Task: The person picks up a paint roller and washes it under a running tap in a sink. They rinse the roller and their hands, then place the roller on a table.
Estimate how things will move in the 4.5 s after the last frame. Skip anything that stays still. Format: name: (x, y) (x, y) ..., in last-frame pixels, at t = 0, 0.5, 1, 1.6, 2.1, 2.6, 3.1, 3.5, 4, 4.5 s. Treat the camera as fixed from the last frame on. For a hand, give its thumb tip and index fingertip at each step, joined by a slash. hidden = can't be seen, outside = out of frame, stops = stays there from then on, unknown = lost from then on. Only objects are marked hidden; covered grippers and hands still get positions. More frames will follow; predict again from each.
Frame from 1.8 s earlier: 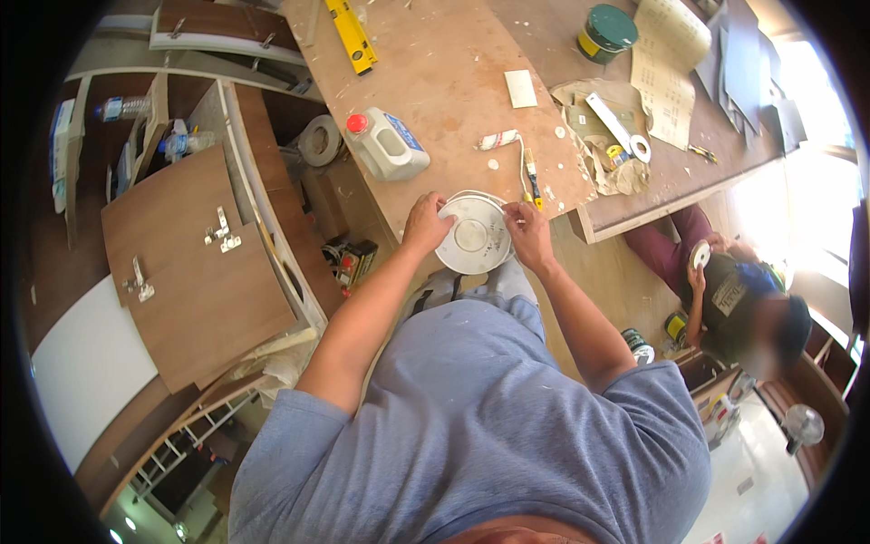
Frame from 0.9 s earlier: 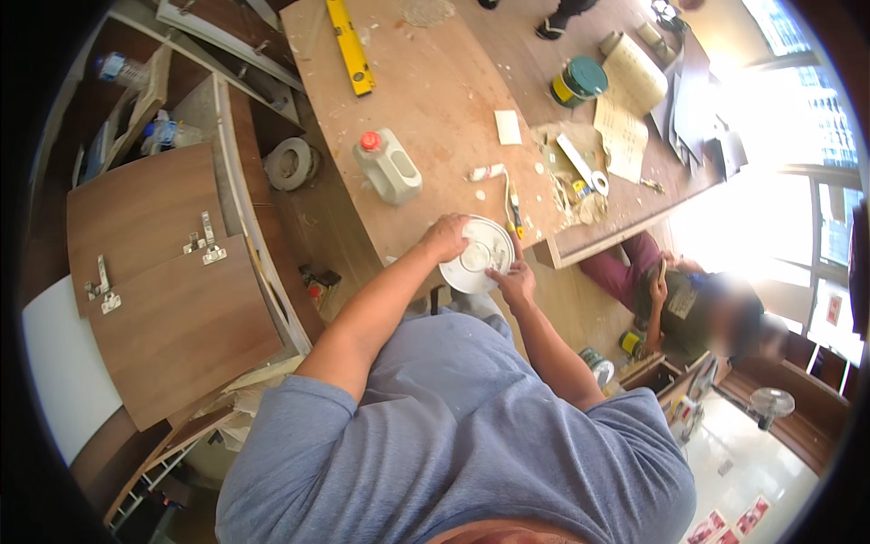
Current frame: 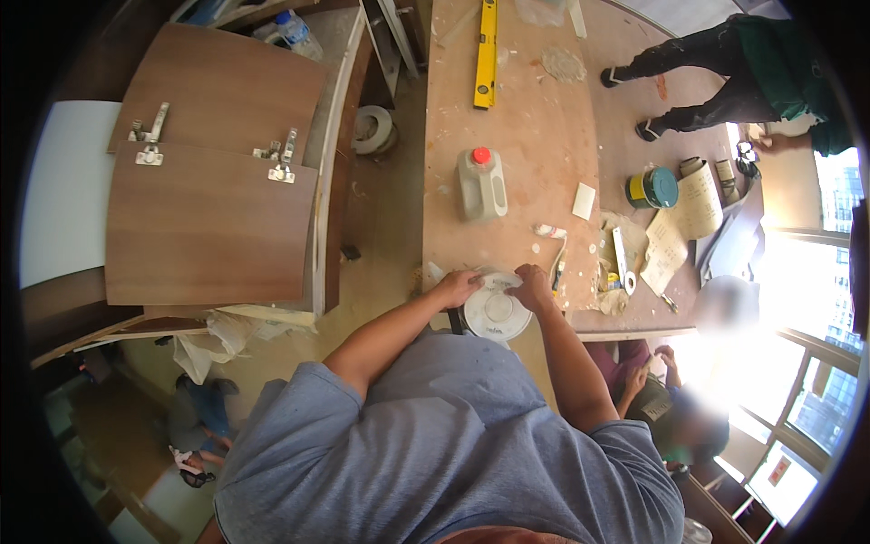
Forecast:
left hand: (481, 280)/(475, 280) (473, 285)/(466, 297) (497, 278)/(492, 280) (502, 281)/(501, 281) (503, 275)/(501, 268) (489, 304)/(488, 276) (488, 296)/(483, 270) (488, 292)/(483, 272) (488, 292)/(483, 272) (490, 277)/(482, 254)
right hand: (511, 291)/(517, 272) (503, 297)/(507, 278) (500, 306)/(505, 280) (503, 309)/(508, 283) (514, 309)/(525, 283) (496, 317)/(526, 293) (488, 316)/(515, 292) (488, 315)/(513, 290) (483, 312)/(508, 283) (501, 372)/(503, 371)

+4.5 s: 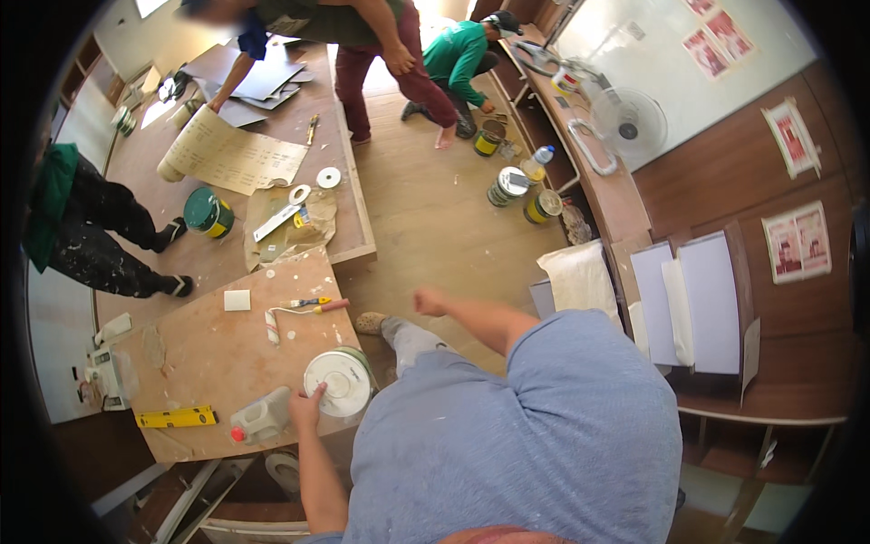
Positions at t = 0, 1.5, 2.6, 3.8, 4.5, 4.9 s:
left hand: (324, 386)/(310, 400) (498, 461)/(497, 456) (561, 471)/(558, 471) (568, 390)/(565, 391) (556, 459)/(553, 459) (522, 514)/(519, 515)
right hand: (421, 315)/(419, 312) (479, 292)/(486, 296) (449, 434)/(458, 440) (423, 455)/(429, 458) (453, 376)/(460, 382) (499, 349)/(504, 354)

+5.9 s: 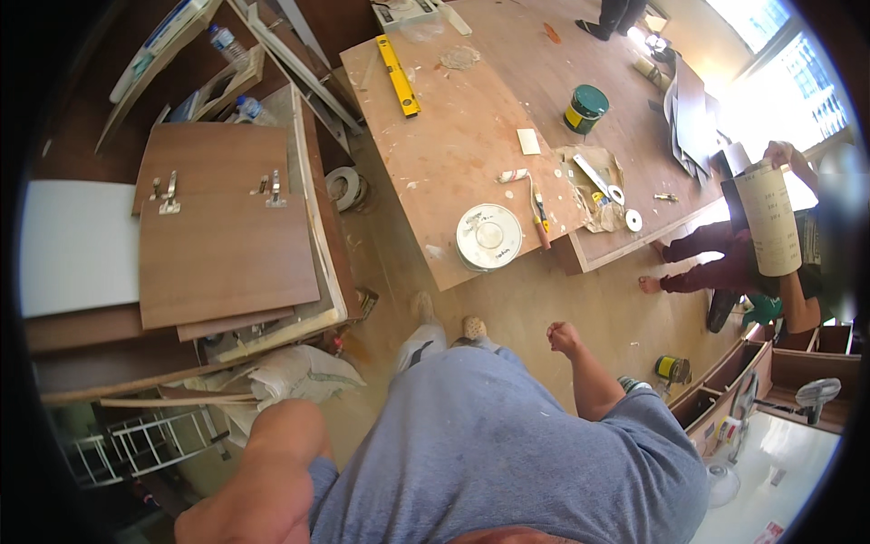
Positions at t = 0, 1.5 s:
right hand: (553, 335)/(546, 334) (533, 273)/(535, 283)

